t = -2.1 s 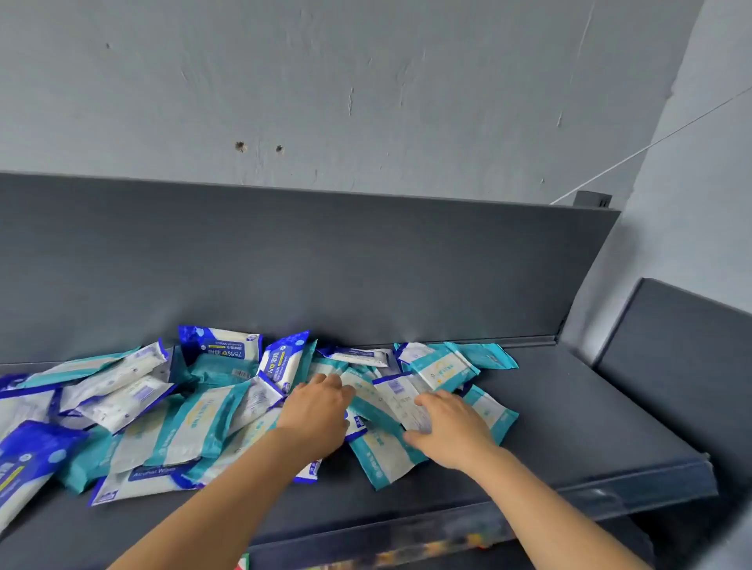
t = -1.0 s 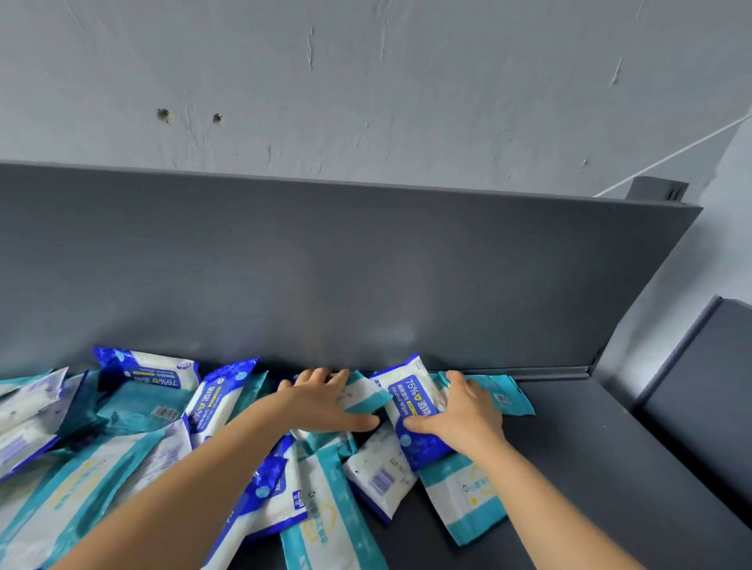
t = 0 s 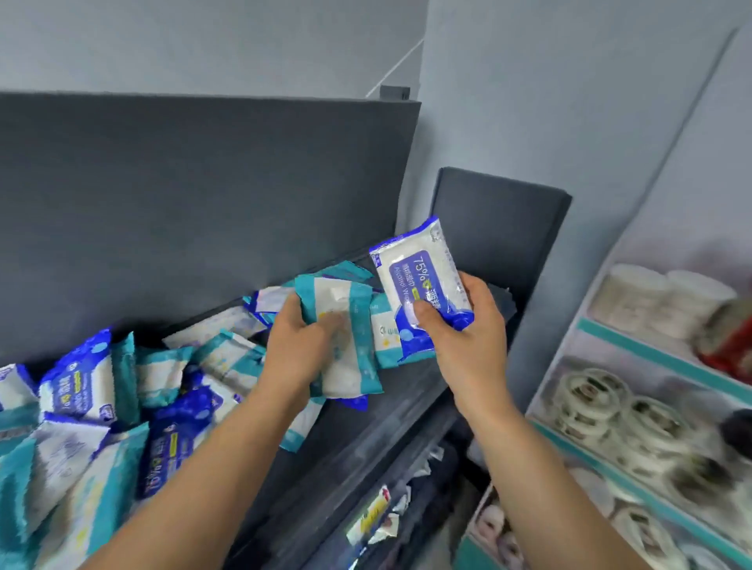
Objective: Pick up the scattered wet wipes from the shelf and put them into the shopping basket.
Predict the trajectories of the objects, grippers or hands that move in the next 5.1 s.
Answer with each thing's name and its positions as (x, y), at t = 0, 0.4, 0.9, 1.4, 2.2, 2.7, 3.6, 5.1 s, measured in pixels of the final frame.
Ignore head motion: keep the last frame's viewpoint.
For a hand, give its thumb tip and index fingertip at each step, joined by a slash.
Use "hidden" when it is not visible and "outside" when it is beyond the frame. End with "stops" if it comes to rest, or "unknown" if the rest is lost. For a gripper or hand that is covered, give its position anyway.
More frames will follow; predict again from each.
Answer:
teal and white wipe packs: (342, 335) (529, 510) outside outside outside outside stops
blue alcohol wipe pack with teal pack: (419, 286) (680, 539) outside outside outside outside stops
white-blue and teal wipe packs: (280, 299) (280, 299) (280, 299) (280, 299) (280, 299) (280, 299) (280, 299) (302, 300)
teal wipe packs: (361, 328) (361, 328) (361, 328) (361, 328) (361, 328) (361, 328) (361, 328) (341, 256)
left hand: (337, 312)/(333, 299) (558, 502)/(547, 476) outside outside outside outside outside (306, 307)/(279, 290)
right hand: (420, 304)/(436, 278) outside/(729, 517) outside outside outside outside outside (363, 262)/(361, 258)

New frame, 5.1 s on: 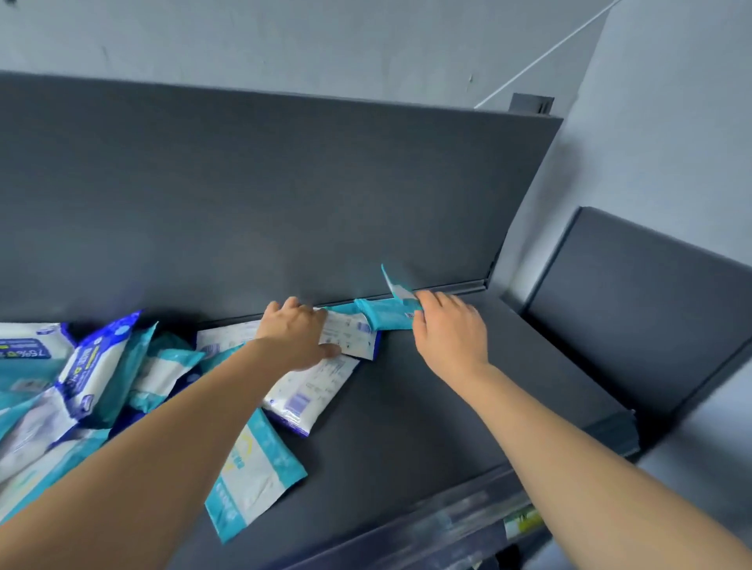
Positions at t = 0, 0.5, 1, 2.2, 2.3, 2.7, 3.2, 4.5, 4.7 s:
white-blue and teal wipe packs: (344, 333) (348, 330) (366, 286) hidden hidden hidden hidden hidden hidden
teal wipe packs: (401, 296) (380, 300) (420, 293) hidden hidden hidden hidden hidden hidden
left hand: (342, 344)/(325, 313) (331, 338)/(336, 304) (336, 313)/(354, 287) unknown
right hand: (422, 311)/(424, 305) (398, 316)/(391, 295) (430, 306)/(435, 284) unknown

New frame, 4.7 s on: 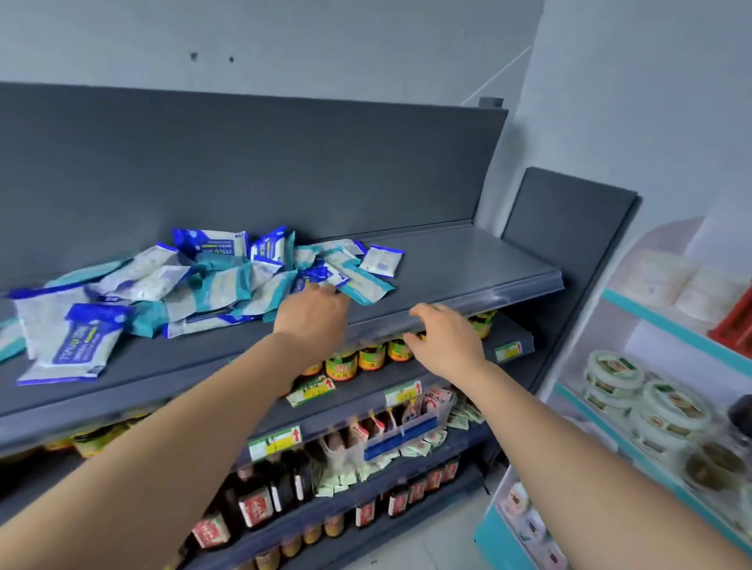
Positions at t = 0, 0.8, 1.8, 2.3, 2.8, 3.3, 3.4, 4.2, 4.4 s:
blue and teal wipe pack bunch: (273, 247) (279, 239) (367, 220) (421, 251) (594, 435) outside outside outside outside
teal and white-blue wipe pack bunch: (364, 280) (362, 272) (383, 251) (462, 273) (667, 491) outside outside outside outside
left hand: (340, 314)/(340, 301) (291, 257)/(271, 245) (353, 234)/(360, 212) (412, 265)/(417, 240) (583, 457)/(593, 430) outside outside outside outside
right hand: (404, 328)/(410, 305) (354, 275)/(368, 263) (383, 253)/(395, 241) (456, 279)/(483, 263) (658, 499)/(707, 490) outside outside outside outside

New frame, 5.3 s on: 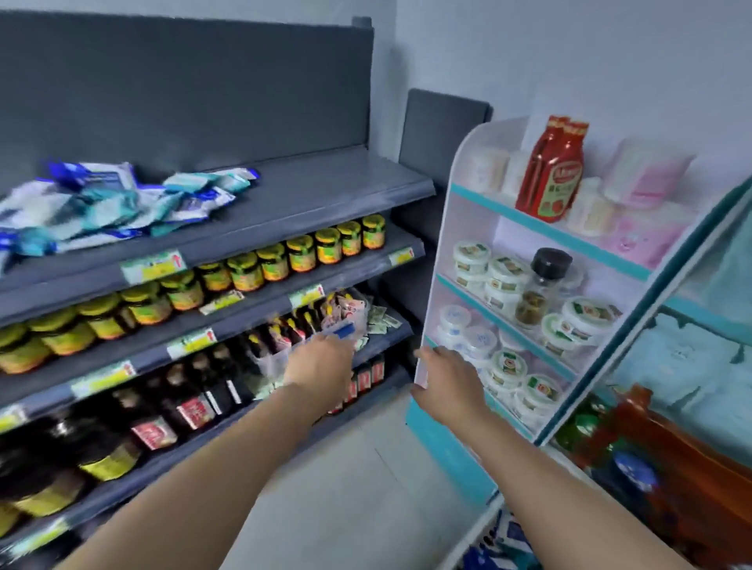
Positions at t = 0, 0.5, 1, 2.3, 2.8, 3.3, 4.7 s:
crumpled teal wipe packs: (190, 182) (190, 182) (190, 182) (198, 136) (280, 178) (435, 301) (517, 559)
teal wipe pack with white pack: (234, 179) (234, 179) (234, 179) (247, 144) (322, 169) (486, 303) outside
left hand: (342, 364)/(345, 348) (171, 232)/(173, 221) (180, 188)/(167, 179) (202, 141)/(178, 134) (280, 173)/(265, 166) (436, 301)/(423, 280) outside
right hand: (410, 382)/(416, 357) (244, 240)/(253, 214) (216, 189)/(226, 173) (244, 143)/(259, 131) (310, 174)/(327, 164) (472, 306)/(498, 303) outside

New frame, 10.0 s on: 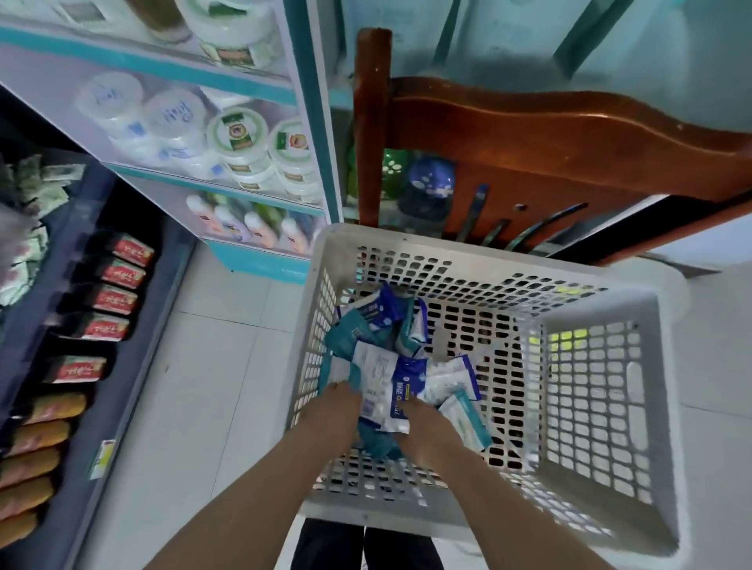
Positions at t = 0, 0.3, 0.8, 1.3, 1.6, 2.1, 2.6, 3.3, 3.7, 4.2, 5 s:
teal-edged wipe pack with blue pack: (463, 421) (466, 472) hidden hidden hidden hidden hidden hidden hidden hidden hidden
left hand: (352, 428)/(355, 398) (340, 408)/(349, 386) outside unknown
right hand: (394, 432)/(394, 403) (404, 402)/(399, 378) outside unknown

